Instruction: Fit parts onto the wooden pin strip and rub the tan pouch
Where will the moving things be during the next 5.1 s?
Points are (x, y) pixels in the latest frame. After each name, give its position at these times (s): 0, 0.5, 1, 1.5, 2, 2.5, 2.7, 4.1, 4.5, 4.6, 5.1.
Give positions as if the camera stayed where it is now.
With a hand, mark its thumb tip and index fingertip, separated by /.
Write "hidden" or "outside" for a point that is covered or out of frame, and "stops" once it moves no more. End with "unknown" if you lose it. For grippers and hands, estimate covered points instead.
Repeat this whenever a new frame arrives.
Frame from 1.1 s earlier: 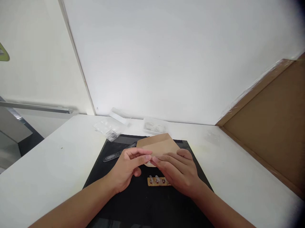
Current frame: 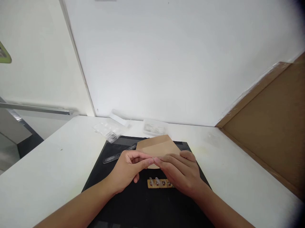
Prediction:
clear nail tip: (153, 160) (151, 160) (152, 161) (156, 157) (160, 153) (162, 152) (163, 153) (164, 151) (162, 153) stops
left hand: (155, 159)/(156, 159) (153, 159)/(153, 164) (153, 161)/(153, 165) (143, 150)/(146, 153) (125, 139)/(125, 144) (104, 128)/(104, 133) (100, 126)/(99, 133) unknown
right hand: (164, 164)/(157, 160) (162, 163)/(155, 161) (162, 162)/(157, 163) (162, 158)/(161, 161) (164, 154)/(168, 159) (166, 153)/(171, 158) (166, 153)/(171, 158) (167, 152)/(171, 155) (167, 154)/(170, 158) (166, 154)/(171, 158) (166, 156)/(172, 162)

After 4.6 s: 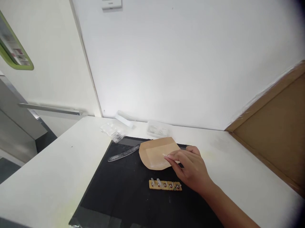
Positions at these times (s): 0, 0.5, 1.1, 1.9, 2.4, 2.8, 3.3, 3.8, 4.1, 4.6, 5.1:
clear nail tip: (164, 155) (164, 157) (157, 165) (158, 167) (158, 169) (158, 168) (158, 169) (157, 169) (157, 169) (158, 170) (169, 178)
right hand: (168, 156)/(172, 160) (168, 158)/(174, 164) (162, 167)/(170, 175) (157, 174)/(165, 175) (156, 179)/(162, 171) (158, 173)/(163, 172) (159, 171)/(164, 173) (157, 174)/(162, 174) (157, 175)/(162, 174) (158, 178)/(162, 173) (167, 196)/(175, 182)

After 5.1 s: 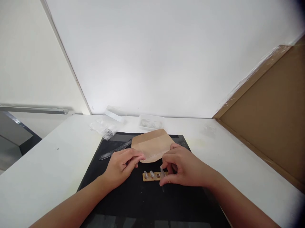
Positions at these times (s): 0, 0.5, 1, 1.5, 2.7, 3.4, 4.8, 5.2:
left hand: (140, 157)/(144, 158) (140, 158)/(143, 159) (140, 161)/(143, 161) (140, 162)/(143, 162) (152, 174)/(155, 169) (159, 181)/(163, 176) (163, 180)/(164, 176) (162, 179)/(162, 177)
right hand: (161, 187)/(167, 173) (159, 189)/(163, 173) (159, 188)/(163, 174) (159, 189)/(164, 175) (159, 187)/(165, 175) (161, 192)/(164, 171) (176, 156)/(166, 158) (174, 156)/(165, 158)

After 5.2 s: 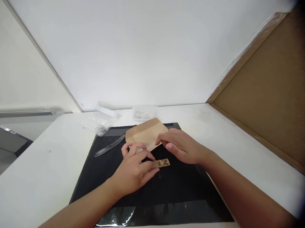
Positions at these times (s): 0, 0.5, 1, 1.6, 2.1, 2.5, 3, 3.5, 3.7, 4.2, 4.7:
left hand: (157, 168)/(157, 166) (157, 168)/(155, 165) (159, 171)/(154, 163) (125, 138)/(126, 140) (121, 134)/(119, 139) (84, 124)/(88, 126) (86, 133)/(91, 127) (91, 132)/(94, 128) (90, 134)/(94, 127) (93, 130)/(92, 122) (97, 139)/(104, 135)
right hand: (166, 145)/(159, 147) (166, 145)/(159, 147) (165, 146)/(159, 147) (166, 130)/(159, 130) (166, 128)/(164, 121) (177, 121)/(178, 111) (177, 118)/(177, 119) (180, 125)/(179, 113) (177, 125)/(176, 116) (172, 125)/(170, 122) (172, 125)/(171, 122)

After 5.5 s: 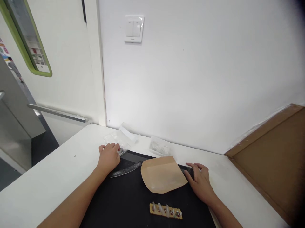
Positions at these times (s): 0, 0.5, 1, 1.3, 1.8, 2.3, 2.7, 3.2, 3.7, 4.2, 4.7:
left hand: (115, 153)/(120, 152) (116, 156)/(121, 153) (118, 153)/(119, 153) (118, 154)/(119, 154) (119, 154)/(120, 153) (120, 153)/(119, 154) (118, 150)/(118, 147) (103, 147)/(106, 143) (104, 145)/(105, 145) (105, 144)/(106, 146) (108, 146)/(109, 149)

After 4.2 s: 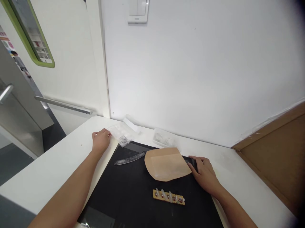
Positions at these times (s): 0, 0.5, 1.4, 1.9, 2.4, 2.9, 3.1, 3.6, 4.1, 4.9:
clear plastic packet with barcode: (121, 134) (124, 133) (128, 134) (128, 134) (129, 133) (129, 133) (129, 133) (129, 133) (130, 135) (126, 134)
left hand: (109, 135)/(111, 137) (112, 137)/(113, 139) (117, 139)/(117, 143) (115, 137)/(117, 138) (116, 136)/(118, 138) (121, 141)/(133, 141) (122, 143)/(135, 142) (126, 144)/(134, 142) (130, 139)/(129, 142) (138, 155)/(137, 155)

